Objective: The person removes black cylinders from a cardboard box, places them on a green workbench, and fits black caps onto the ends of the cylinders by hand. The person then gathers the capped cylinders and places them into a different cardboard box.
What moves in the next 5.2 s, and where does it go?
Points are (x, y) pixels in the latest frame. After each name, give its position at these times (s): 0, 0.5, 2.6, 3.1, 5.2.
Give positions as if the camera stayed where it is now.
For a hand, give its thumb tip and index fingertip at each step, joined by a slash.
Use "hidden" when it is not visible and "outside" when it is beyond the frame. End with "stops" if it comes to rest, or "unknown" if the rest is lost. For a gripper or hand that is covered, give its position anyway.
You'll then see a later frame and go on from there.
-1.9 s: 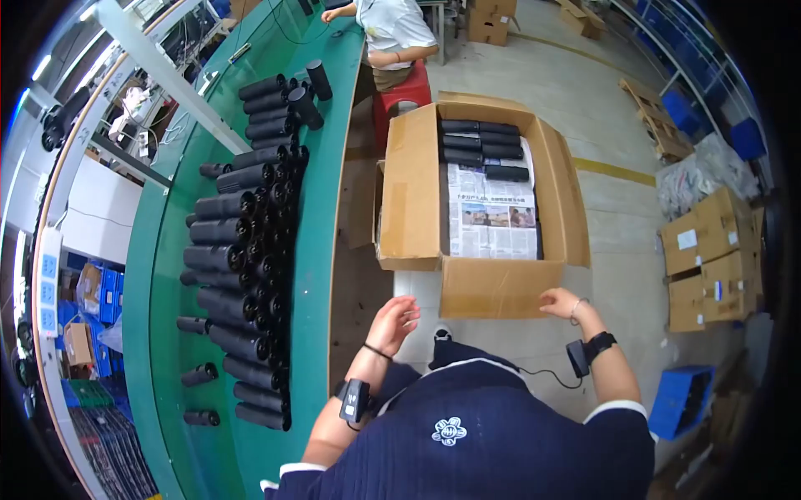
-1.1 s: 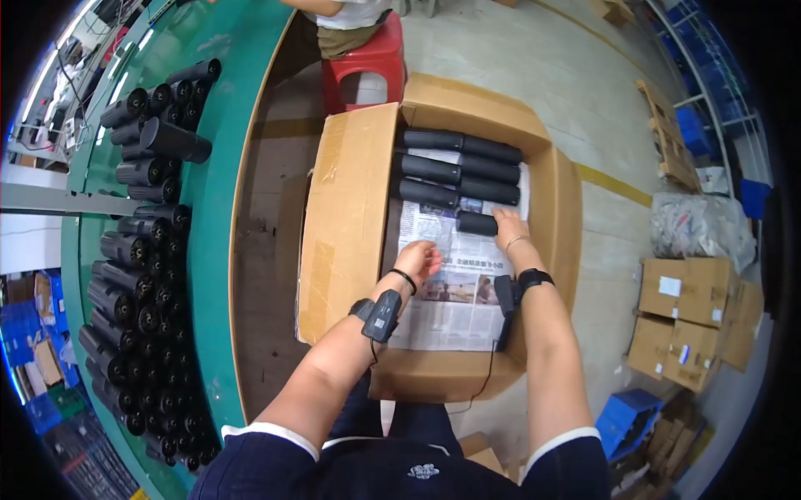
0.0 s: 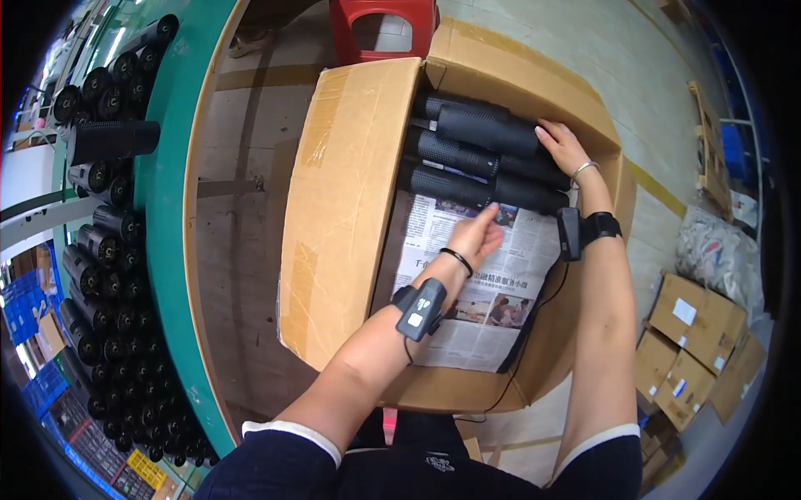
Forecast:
bunch of black cylinders: (482, 155) (468, 155) (469, 166) (478, 152) (496, 267)
left hand: (494, 203)/(496, 221) (503, 210)/(502, 208) (446, 193)/(442, 177) (445, 182)/(453, 169) (442, 265)/(465, 261)
right hand: (538, 132)/(540, 123) (477, 167)/(480, 125) (458, 158)/(452, 114) (474, 111)/(458, 103) (551, 252)/(527, 250)

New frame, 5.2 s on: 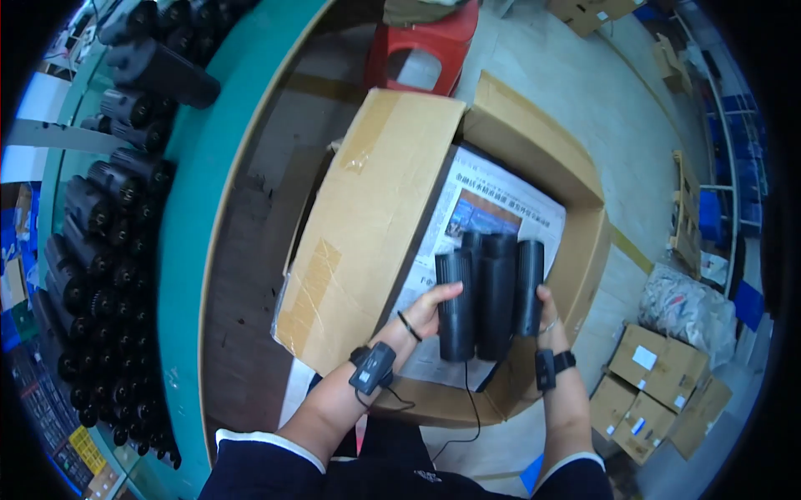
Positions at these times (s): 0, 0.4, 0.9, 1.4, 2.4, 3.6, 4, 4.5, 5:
bunch of black cylinders: (489, 295) (458, 400) outside outside outside (179, 483) (182, 487) outside outside
black ribbed cylinder: hidden hidden hidden hidden hidden (170, 490) (171, 491) (164, 495) outside
left hand: (457, 282)/(472, 283) (417, 385)/(440, 382) outside outside outside/(175, 492) (178, 486)/(174, 485) (179, 488)/(178, 488) outside (173, 496)/(157, 481)
right hand: (539, 284)/(517, 282) (514, 391)/(491, 371) outside/(317, 489) outside/(171, 488) outside/(169, 484) (175, 480)/(170, 459) (177, 479)/(170, 459) (181, 485)/(158, 463) (167, 492)/(158, 481)

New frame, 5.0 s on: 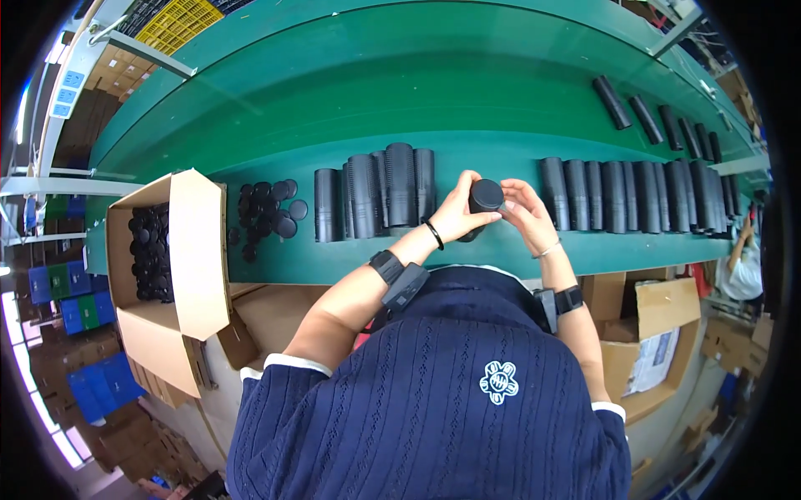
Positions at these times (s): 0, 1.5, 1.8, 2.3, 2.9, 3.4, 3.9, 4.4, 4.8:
black ribbed cylinder: (482, 205) (491, 201) (492, 198) (489, 198) (502, 178) (540, 85) (555, 93) stops
black ribbed cylinder: (424, 185) (424, 185) (424, 185) (424, 185) hidden hidden (484, 187) (485, 210) (492, 199)
round black cap: hidden hidden hidden hidden hidden hidden (487, 181) (498, 211) (497, 191)
left hand: (498, 220)/(486, 177) (500, 223)/(489, 184) (497, 223)/(488, 181) (493, 219)/(482, 181) (489, 177)/(488, 157) (397, 179)/(382, 141) (494, 202)/(489, 161) (504, 228)/(497, 185) (512, 216)/(494, 181)
right hand: (502, 207)/(502, 185) (500, 203)/(490, 183) (497, 215)/(490, 183) (488, 221)/(487, 180) (492, 220)/(488, 168) (517, 110)/(535, 88) (509, 168)/(500, 165) (505, 202)/(497, 193) (511, 190)/(505, 175)

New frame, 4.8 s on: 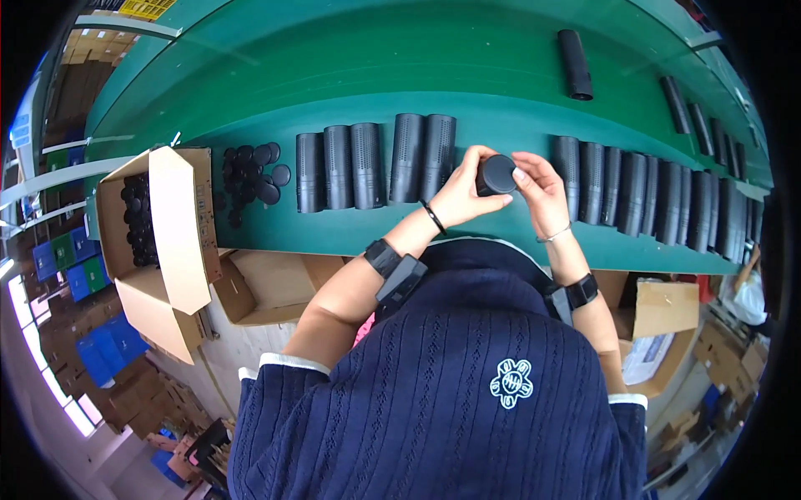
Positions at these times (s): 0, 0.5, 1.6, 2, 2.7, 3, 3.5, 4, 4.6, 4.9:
black ribbed cylinder: (492, 179) (494, 180) (494, 184) (501, 197) (324, 239) (293, 246) (272, 244) (266, 231) (405, 225) (482, 196)
round black cap: (498, 172) (497, 167) (444, 208) (425, 164) (423, 158) (422, 155) (275, 179) hidden hidden hidden
round black cap: hidden hidden hidden hidden hidden hidden hidden (283, 139) (437, 190) (559, 207)
left hand: (512, 204)/(496, 160) (499, 179)/(504, 151) (501, 206)/(498, 158) (503, 222)/(517, 178) (343, 260)/(333, 217) (313, 257)/(300, 224) (296, 253)/(282, 221) (289, 240)/(278, 206) (408, 246)/(431, 196) (494, 210)/(503, 161)
right hand: (515, 173)/(511, 154) (514, 171)/(505, 151) (508, 209)/(512, 158) (516, 147)/(507, 131) (428, 154)/(424, 142) (444, 143)/(428, 133) (296, 156)/(296, 147) (287, 135)/(288, 130) (455, 188)/(432, 171) (582, 220)/(563, 181)

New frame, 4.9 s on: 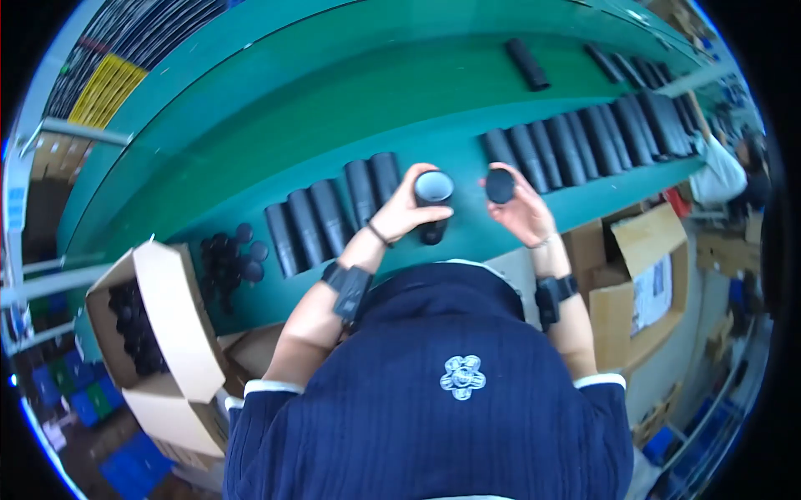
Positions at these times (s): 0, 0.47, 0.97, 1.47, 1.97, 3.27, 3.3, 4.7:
black ribbed cylinder: (433, 205) (430, 195) (443, 192) (452, 193) stops
round black cap: (499, 186) (486, 183) (480, 180) (470, 186) (473, 189) (467, 192) stops
left hand: (448, 214)/(439, 171) (444, 192)/(425, 161) (456, 210)/(445, 175) (480, 212)/(459, 169) (479, 204)/(462, 174) stops
right hand: (522, 186)/(495, 165) (504, 177)/(475, 164) (494, 189)/(472, 163) (482, 202)/(465, 170) (481, 208)/(468, 175) (474, 209)/(460, 178) (473, 209)/(460, 178) unknown

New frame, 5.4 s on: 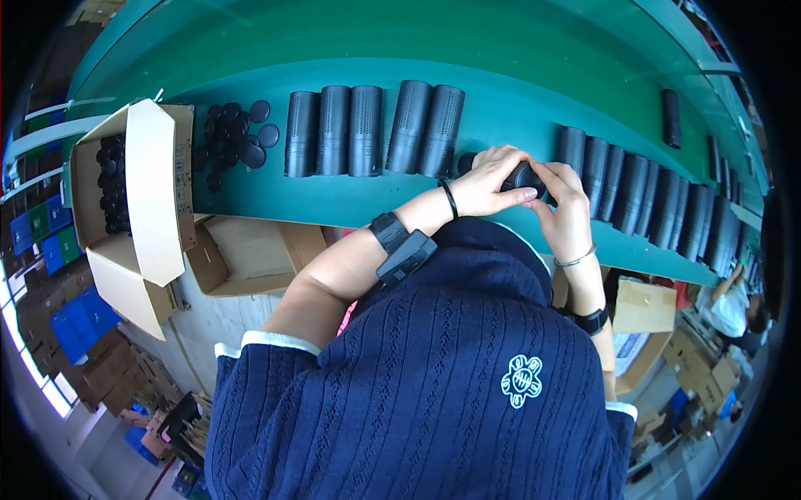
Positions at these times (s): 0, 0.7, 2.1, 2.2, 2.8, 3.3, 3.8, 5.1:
black ribbed cylinder: (511, 175) (508, 177) (509, 192) (510, 193) (526, 172) (543, 161) (534, 154) (621, 71)
black ribbed cylinder: (442, 130) (442, 130) (442, 130) (442, 130) (442, 130) (442, 130) (442, 130) (494, 159)
round black cap: (531, 180) (523, 182) (505, 202) (505, 200) (516, 166) (502, 127) (493, 138) hidden
left hand: (531, 198)/(529, 161) (528, 196)/(527, 162) (508, 214)/(520, 162) (509, 220)/(521, 163) (515, 188)/(514, 145) (500, 140)/(523, 120) (517, 173)/(532, 120) (511, 195)/(512, 144)
right hand: (532, 203)/(535, 164) (525, 203)/(531, 165) (517, 192)/(511, 184) (515, 197)/(509, 187) (537, 167)/(527, 151) (513, 194)/(537, 138) (527, 177)/(546, 139) (521, 157)/(516, 145)

